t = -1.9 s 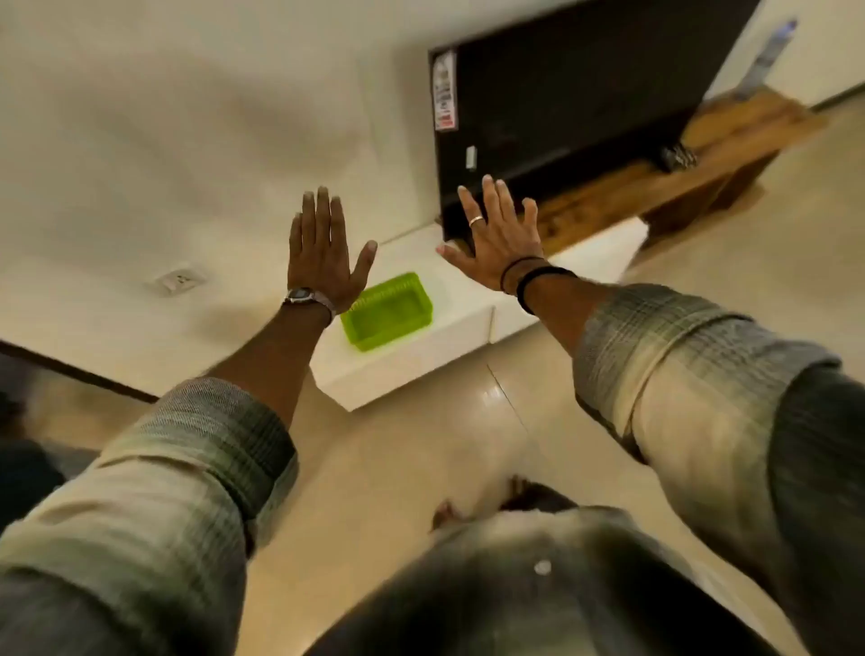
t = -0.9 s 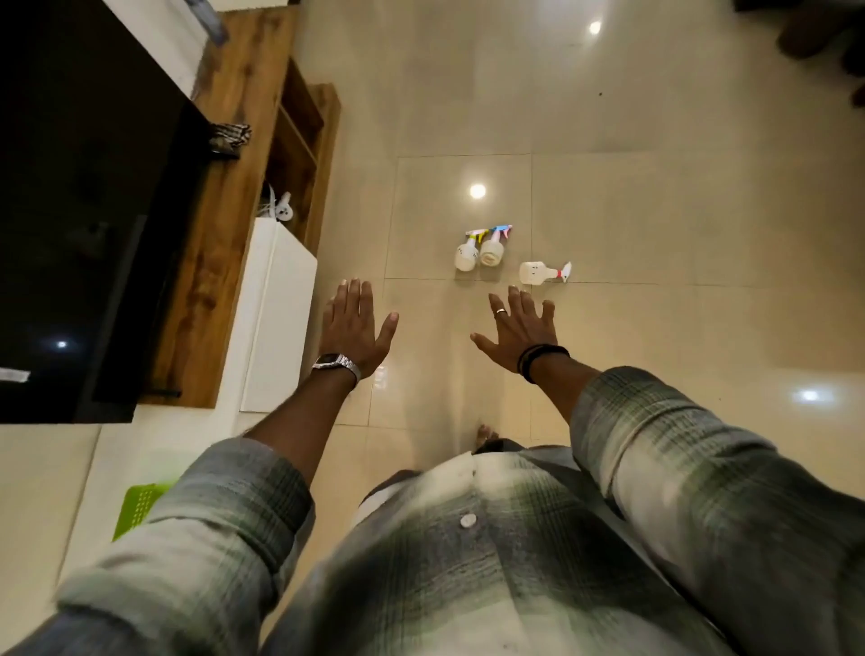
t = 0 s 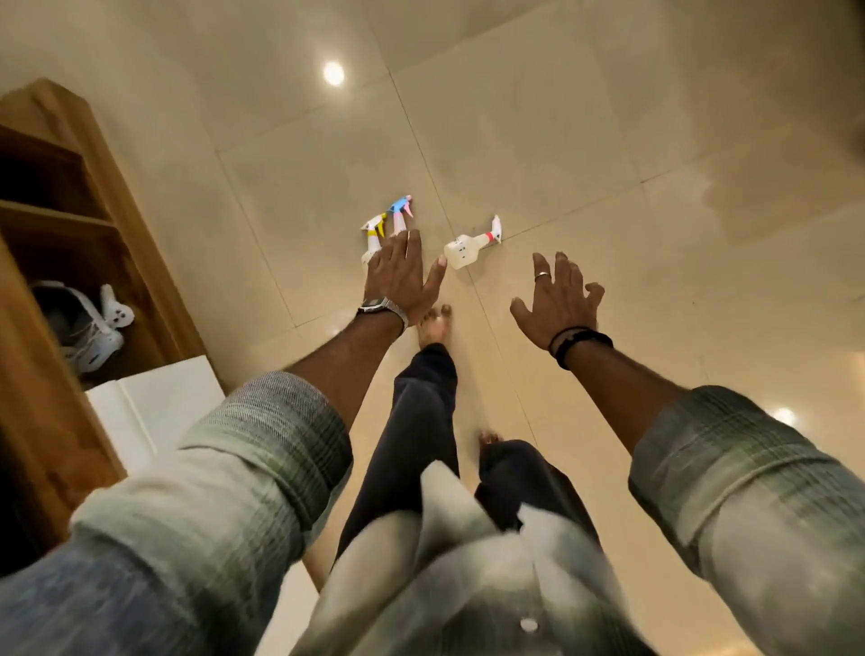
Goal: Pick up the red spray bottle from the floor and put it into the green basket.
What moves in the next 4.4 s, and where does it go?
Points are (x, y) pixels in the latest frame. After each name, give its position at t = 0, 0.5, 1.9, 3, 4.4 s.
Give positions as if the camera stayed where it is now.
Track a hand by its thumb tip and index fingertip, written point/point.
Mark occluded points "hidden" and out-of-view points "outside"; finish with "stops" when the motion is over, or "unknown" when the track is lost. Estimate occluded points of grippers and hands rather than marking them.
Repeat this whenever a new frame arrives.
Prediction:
spray bottle with red collar: (470, 248) (470, 248) (472, 211) (273, 579) outside
left hand: (437, 260)/(413, 234) (445, 234)/(432, 221) (458, 212)/(450, 224) (278, 650)/(278, 616) outside
right hand: (517, 298)/(539, 257) (488, 258)/(505, 241) (474, 221)/(476, 221) (270, 643)/(278, 574) outside

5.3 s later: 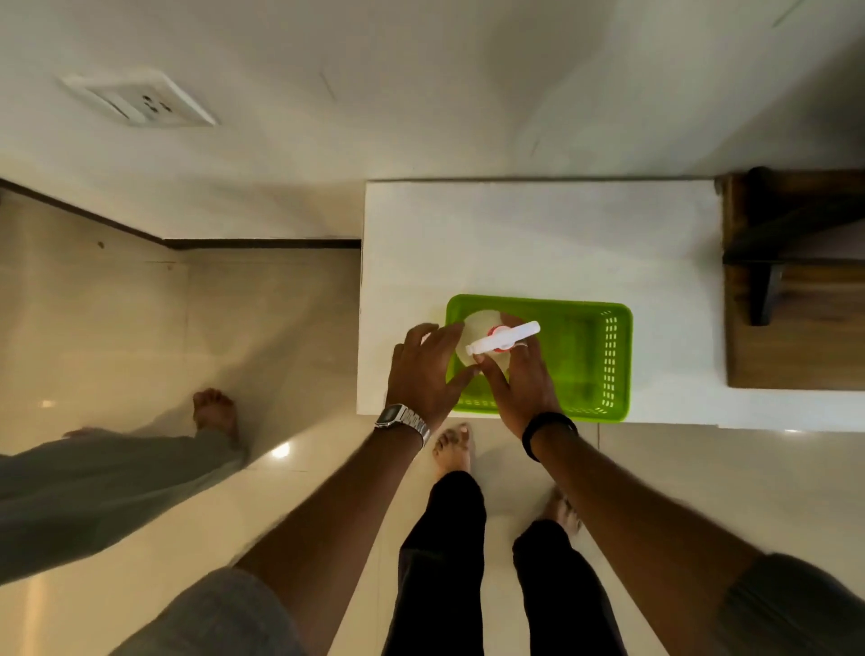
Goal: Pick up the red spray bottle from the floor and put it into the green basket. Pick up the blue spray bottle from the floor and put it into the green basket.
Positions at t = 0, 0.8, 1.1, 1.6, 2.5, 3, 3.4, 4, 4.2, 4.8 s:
left hand: (475, 370)/(458, 332) (454, 372)/(446, 333) (492, 449)/(477, 427) outside outside outside outside outside outside outside
right hand: (481, 359)/(496, 341) (488, 364)/(518, 321) (573, 457)/(608, 406) outside outside outside outside outside outside outside

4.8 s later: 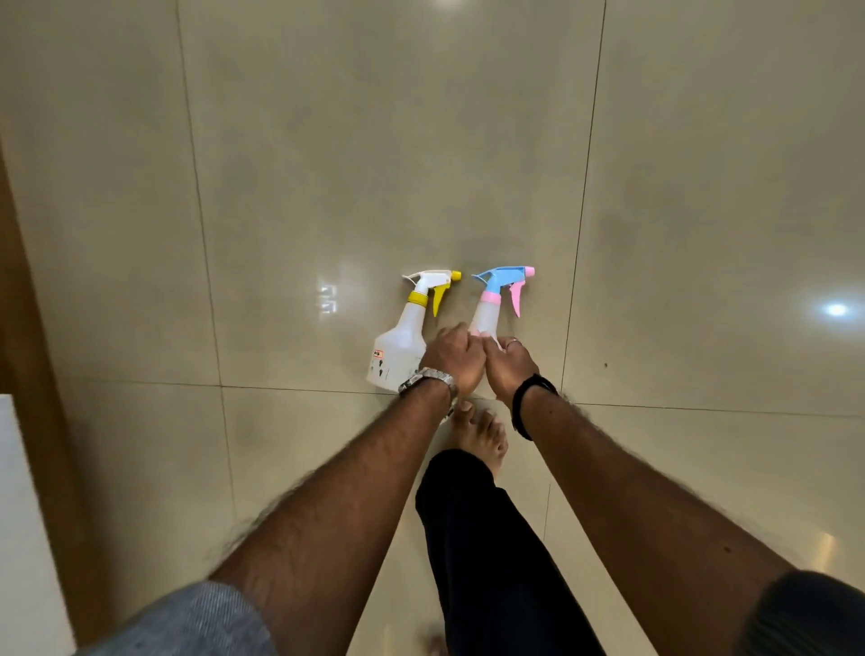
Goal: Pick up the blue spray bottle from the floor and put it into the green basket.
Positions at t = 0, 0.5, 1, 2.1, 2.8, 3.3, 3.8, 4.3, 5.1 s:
blue and pink spray bottle: (484, 329) (421, 413) outside hidden outside outside outside outside outside
left hand: (472, 333)/(471, 347) (393, 473)/(387, 427) unknown
right hand: (483, 331)/(490, 341) (415, 466)/(428, 409) unknown

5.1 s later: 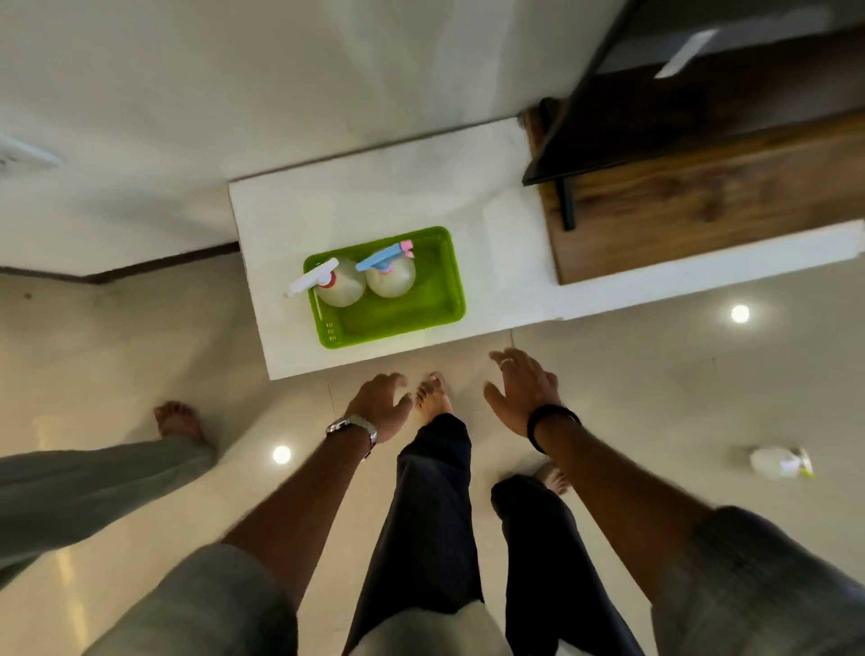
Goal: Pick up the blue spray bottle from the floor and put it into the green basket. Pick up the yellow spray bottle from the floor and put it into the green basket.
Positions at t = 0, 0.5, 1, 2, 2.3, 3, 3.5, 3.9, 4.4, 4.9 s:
yellow and white spray bottle: (780, 463) (780, 463) (780, 463) (780, 463) (780, 463) (782, 461) (840, 481) outside outside (799, 619)
left hand: (410, 403)/(405, 390) (573, 487)/(555, 463) outside/(851, 625) outside outside (803, 458)/(782, 443) (859, 480)/(834, 469) outside outside outside/(766, 624)
right hand: (494, 391)/(501, 359) (702, 569)/(719, 537) outside outside outside (796, 468)/(770, 469) (853, 486)/(820, 483) outside outside (853, 649)/(789, 613)

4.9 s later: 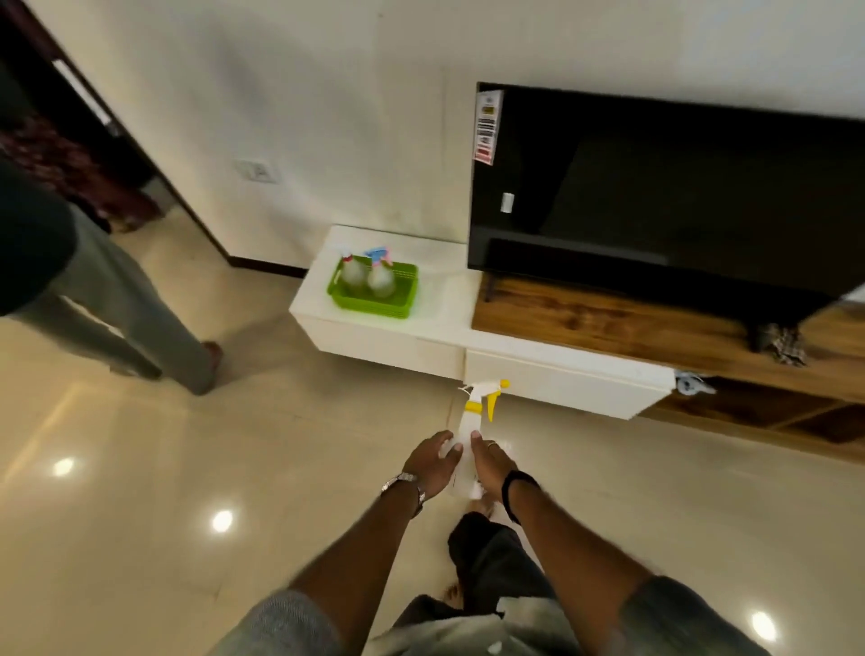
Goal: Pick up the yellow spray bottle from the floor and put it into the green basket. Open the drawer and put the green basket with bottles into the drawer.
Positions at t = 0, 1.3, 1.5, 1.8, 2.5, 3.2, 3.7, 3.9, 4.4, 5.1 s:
yellow and white spray bottle: (469, 440) (378, 281) (387, 271) (392, 281) (398, 292) stops
white drawer: (385, 348) (385, 348) (385, 348) (385, 348) (385, 348) (385, 348) (381, 347) (381, 352) (376, 357) (367, 382)
left hand: (460, 444)/(450, 434) (366, 287)/(368, 274) (370, 281)/(375, 264) (379, 296)/(385, 277) (381, 313)/(386, 292) (303, 315)/(301, 315) (297, 331)/(292, 321) (327, 349)/(332, 330) (334, 382)/(340, 358) (309, 440)/(319, 408)
right hand: (475, 430)/(471, 450) (366, 276)/(382, 287) (376, 274)/(390, 278) (386, 285)/(398, 278) (393, 297)/(405, 299) (382, 364)/(388, 364) (373, 342)/(380, 336) (372, 358)/(390, 343) (363, 390)/(381, 368) (346, 441)/(363, 417)

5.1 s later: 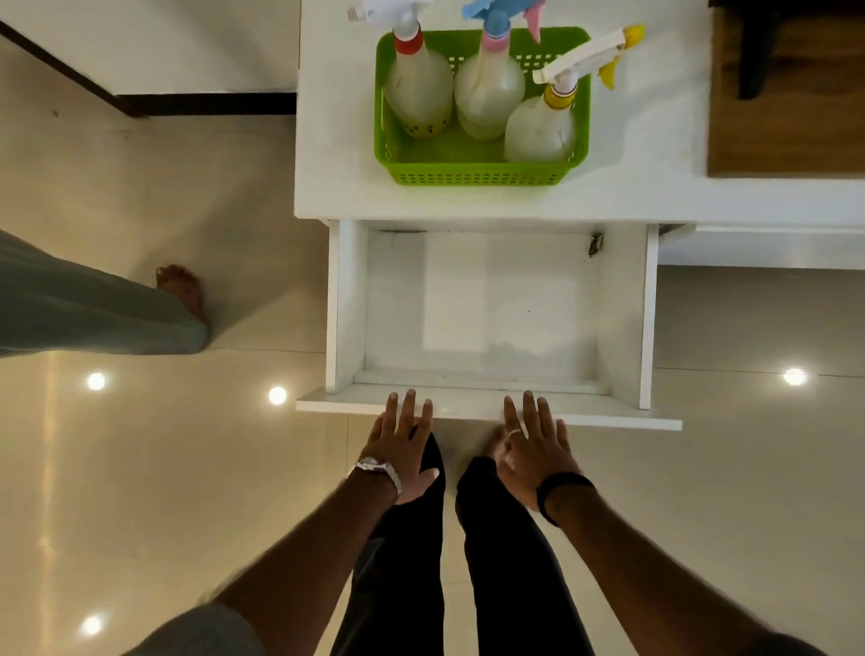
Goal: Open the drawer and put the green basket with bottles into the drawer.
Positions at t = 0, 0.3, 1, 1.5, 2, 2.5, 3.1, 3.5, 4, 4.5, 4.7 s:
spray bottle with red collar: (418, 78) (418, 78) (418, 78) (406, 120) (384, 298) (395, 329) (384, 334) stops
blue and pink spray bottle: (491, 78) (491, 78) (491, 78) (482, 126) (446, 298) (444, 333) (429, 337) stops
yellow and white spray bottle: (546, 124) (546, 124) (546, 124) (532, 181) (494, 343) (481, 372) (464, 372) stops
green plastic basket: (481, 108) (481, 108) (481, 108) (472, 152) (440, 321) (439, 351) (425, 352) stops
left hand: (438, 469)/(426, 401) (430, 449)/(416, 397) (332, 47)/(386, 105) (312, 93)/(389, 135) (319, 292)/(370, 308) (359, 321)/(387, 333) (350, 328)/(368, 336) (363, 366)/(372, 373) (399, 434)/(434, 465) (339, 420)/(391, 414) (333, 398)/(378, 382)
right hand: (501, 455)/(511, 399) (500, 450)/(517, 406) (594, 110)/(579, 115) (583, 163)/(555, 158) (575, 311)/(515, 321) (545, 339)/(499, 353) (522, 337)/(484, 356) (509, 343)/(500, 360) (500, 472)/(509, 495) (612, 420)/(562, 414) (612, 408)/(564, 413)

